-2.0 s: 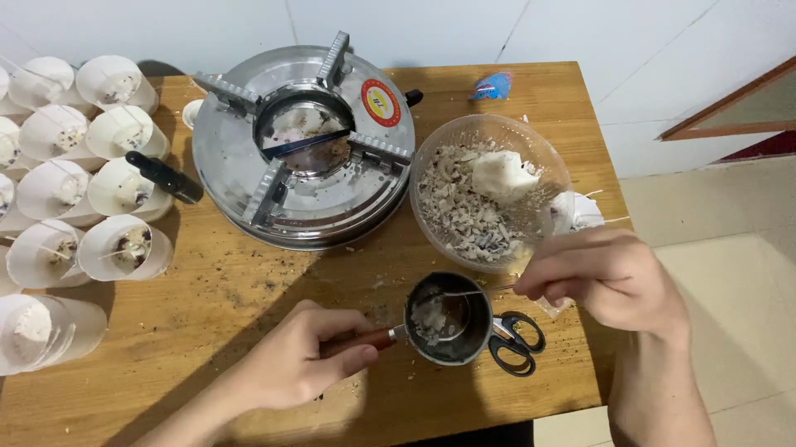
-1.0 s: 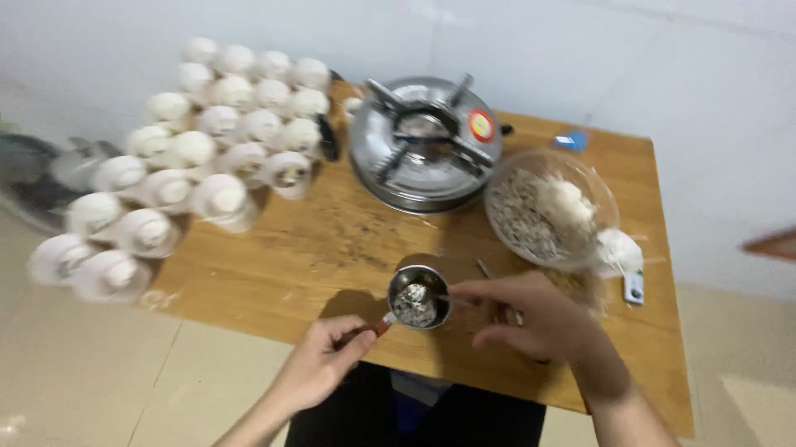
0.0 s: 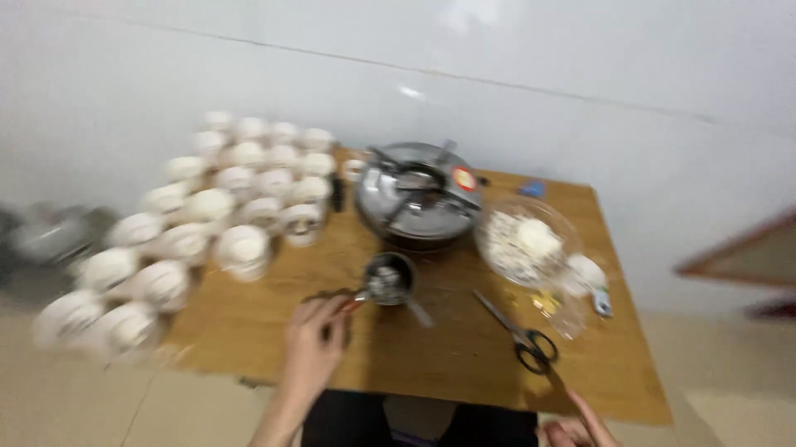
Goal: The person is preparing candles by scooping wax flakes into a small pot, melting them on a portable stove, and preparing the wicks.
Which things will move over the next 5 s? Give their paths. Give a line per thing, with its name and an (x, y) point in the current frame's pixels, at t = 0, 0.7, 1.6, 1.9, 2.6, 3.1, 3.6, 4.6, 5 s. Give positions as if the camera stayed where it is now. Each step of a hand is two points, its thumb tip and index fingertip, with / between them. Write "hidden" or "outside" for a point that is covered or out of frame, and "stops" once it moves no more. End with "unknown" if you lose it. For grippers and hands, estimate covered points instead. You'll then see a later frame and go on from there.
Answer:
small steel pot with wooden handle: (388, 278) (266, 339) stops
clear plastic bag of yellow bits: (556, 310) (556, 310) (475, 284) (481, 274) (476, 266) (478, 264) (482, 270) (493, 277) (491, 284)
left hand: (344, 311)/(357, 301) (211, 365)/(195, 340) (207, 323)/(218, 311) (227, 332)/(236, 319) (225, 317)/(245, 315) (222, 313)/(251, 310) (237, 305)/(258, 307) (236, 303)/(257, 304) (201, 304)/(226, 296)
right hand: (547, 416)/(558, 378) (576, 269)/(568, 269) (498, 289)/(503, 286) (500, 311)/(500, 302) (502, 286)/(502, 274) (506, 292)/(495, 285) (519, 299)/(483, 272) (510, 301)/(506, 291) (519, 322)/(510, 317)

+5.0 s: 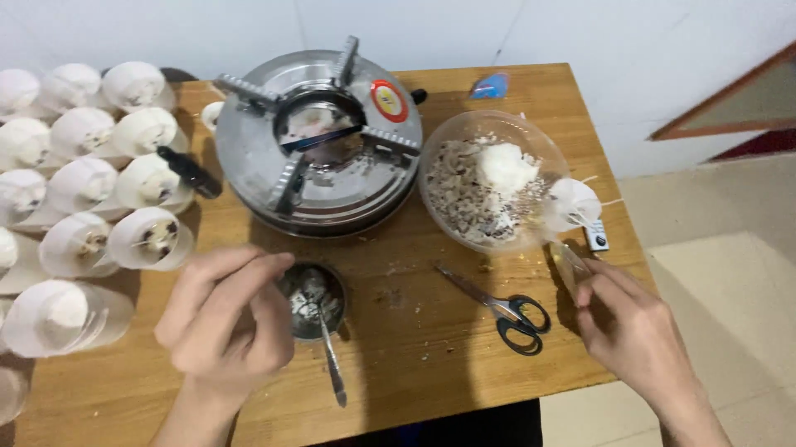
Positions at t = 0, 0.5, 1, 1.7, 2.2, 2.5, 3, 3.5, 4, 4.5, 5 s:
small steel pot with wooden handle: (311, 300) (311, 300) (311, 300) (319, 181) (308, 85) (287, 69) (307, 91) (303, 94) (308, 92) (311, 88) (305, 83)
metal spoon: (328, 345) (328, 345) (316, 344) (355, 182) (344, 61) (327, 53) (337, 65) (337, 67) (330, 64) (344, 90) (339, 64)
left hand: (249, 263)/(280, 257) (201, 258)/(215, 236) (273, 379)/(242, 345) (247, 277)/(253, 279) (244, 162)/(221, 154) (237, 166)/(223, 154) (251, 169)/(241, 160) (244, 165)/(239, 159) (252, 170)/(243, 160) (268, 176)/(252, 160) (260, 177)/(244, 163)
right hand: (588, 311)/(581, 306) (506, 345)/(485, 324) (323, 431)/(313, 406) (381, 188)/(365, 184) (383, 54)/(356, 49) (365, 57)/(343, 48) (364, 57)/(345, 52) (363, 60)/(346, 56) (355, 71)/(337, 58) (366, 61)/(350, 67) (367, 57)/(347, 54)

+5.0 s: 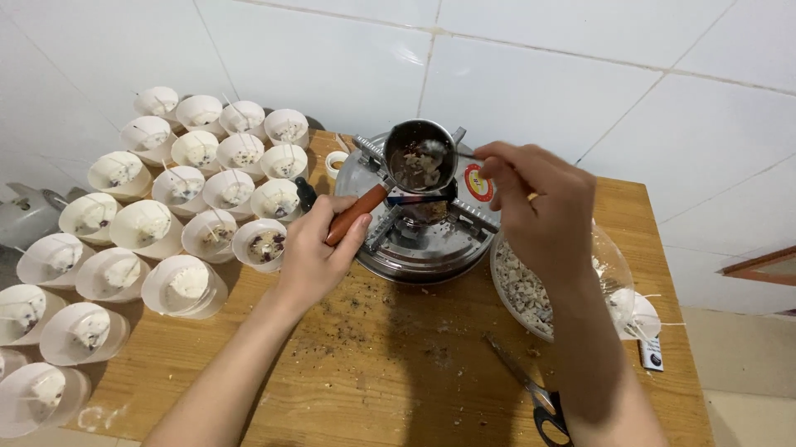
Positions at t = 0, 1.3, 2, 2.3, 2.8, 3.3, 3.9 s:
metal spoon: (460, 154) (445, 161) (454, 156) (468, 158) (449, 164) (451, 180) (466, 154)
right hand: (492, 158)/(476, 153) (471, 169)/(457, 169) (482, 165)/(469, 159) (503, 158)/(485, 156) (482, 172)/(466, 170) (476, 173)/(463, 175) (496, 166)/(483, 157)

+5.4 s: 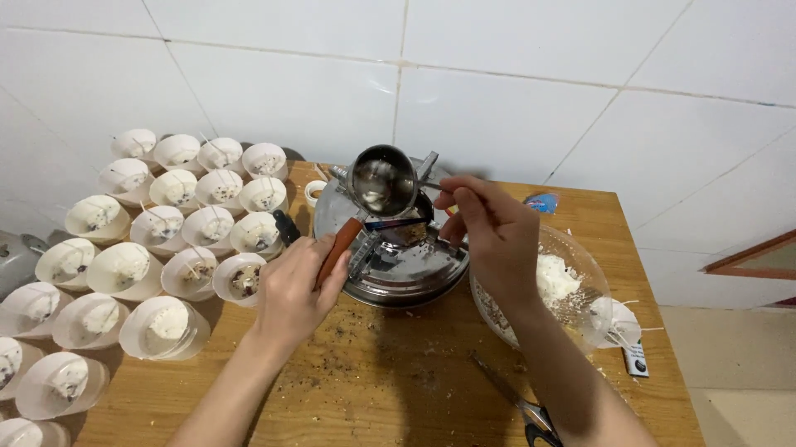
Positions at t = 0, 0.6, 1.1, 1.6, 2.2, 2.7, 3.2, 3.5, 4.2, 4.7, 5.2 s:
small steel pot with wooden handle: (383, 181) (384, 184) (390, 187) (395, 191) (390, 185) (386, 183) (391, 187) (393, 188) stops
metal spoon: (424, 184) (413, 202) (424, 197) (432, 202) (433, 199) (431, 188) (428, 211) (427, 205) (431, 204) stops
right hand: (461, 190)/(443, 185) (440, 208)/(430, 206) (448, 203)/(438, 200) (458, 199)/(452, 194) (477, 181)/(462, 188) (474, 187)/(461, 183) (454, 203)/(446, 200) (460, 199)/(443, 198) (469, 193)/(455, 203) (451, 206)/(442, 210) (462, 203)/(451, 201)

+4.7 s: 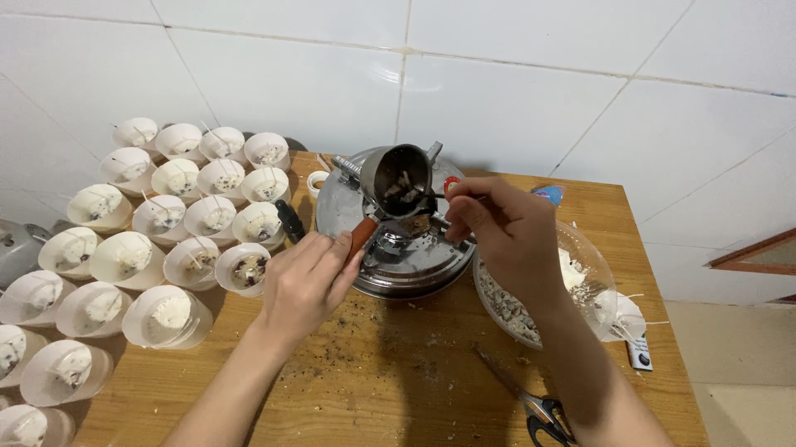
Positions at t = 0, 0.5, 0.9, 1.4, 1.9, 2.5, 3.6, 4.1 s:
right hand: (456, 195)/(448, 199) (469, 192)/(456, 190) (479, 185)/(463, 185) (483, 186)/(464, 189) (488, 183)/(469, 183) (491, 182)/(473, 182) (492, 182)/(474, 188) (497, 179)/(476, 188)

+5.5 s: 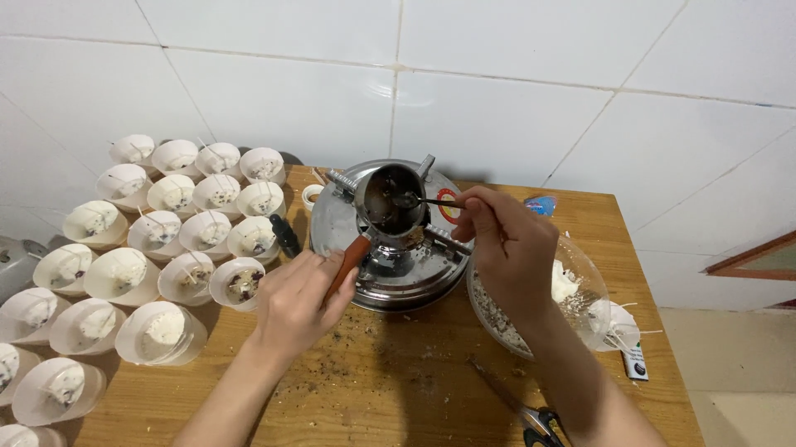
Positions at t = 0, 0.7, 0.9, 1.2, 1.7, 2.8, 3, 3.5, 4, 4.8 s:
right hand: (474, 199)/(458, 201) (479, 198)/(461, 204) (482, 198)/(463, 202) (484, 198)/(466, 201) (496, 193)/(475, 194) (500, 190)/(475, 193) (479, 200)/(462, 202) (483, 199)/(465, 207) (506, 185)/(482, 187) (485, 198)/(467, 203)

